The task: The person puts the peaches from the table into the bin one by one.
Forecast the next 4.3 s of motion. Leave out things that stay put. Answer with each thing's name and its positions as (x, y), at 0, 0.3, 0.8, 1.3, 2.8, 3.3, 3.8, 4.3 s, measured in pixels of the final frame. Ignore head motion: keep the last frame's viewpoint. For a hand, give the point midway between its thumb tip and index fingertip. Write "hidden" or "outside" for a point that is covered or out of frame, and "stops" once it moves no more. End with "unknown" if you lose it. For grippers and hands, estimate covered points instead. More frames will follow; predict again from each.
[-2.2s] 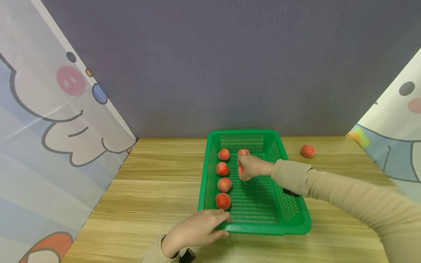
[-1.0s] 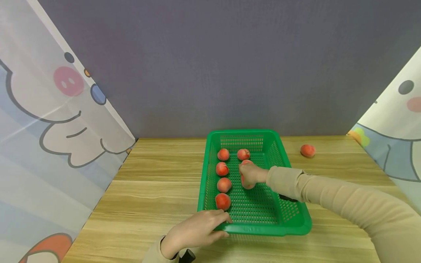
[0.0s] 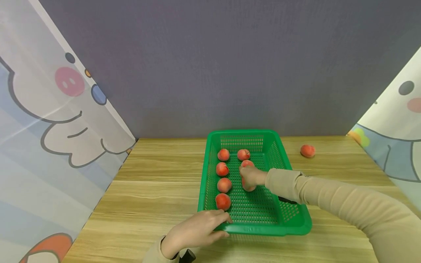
right hand: (246, 184) (246, 186) (244, 184) (238, 179) (270, 137) (284, 135) (296, 135) (303, 138)

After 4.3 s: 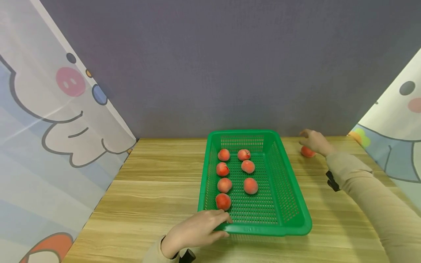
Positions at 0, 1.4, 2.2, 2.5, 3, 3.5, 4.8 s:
red-orange peach: (308, 151) (308, 150) (307, 150) (307, 151) (308, 149) (308, 144) (306, 135)
right hand: (304, 138) (308, 149) (309, 151) (309, 151) (309, 149) (309, 144) (306, 135)

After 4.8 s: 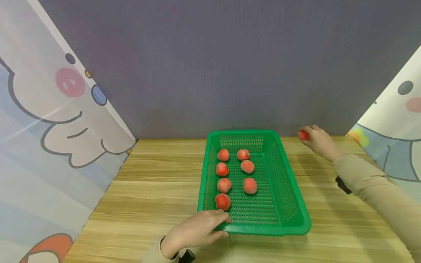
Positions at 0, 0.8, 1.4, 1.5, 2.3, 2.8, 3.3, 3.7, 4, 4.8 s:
red-orange peach: (305, 135) (293, 135) (285, 136) (283, 136) (264, 146) (255, 156) (248, 170) (245, 178) (243, 185) (242, 195)
right hand: (305, 135) (293, 135) (284, 137) (282, 138) (263, 151) (255, 163) (249, 179) (245, 184) (244, 193) (239, 201)

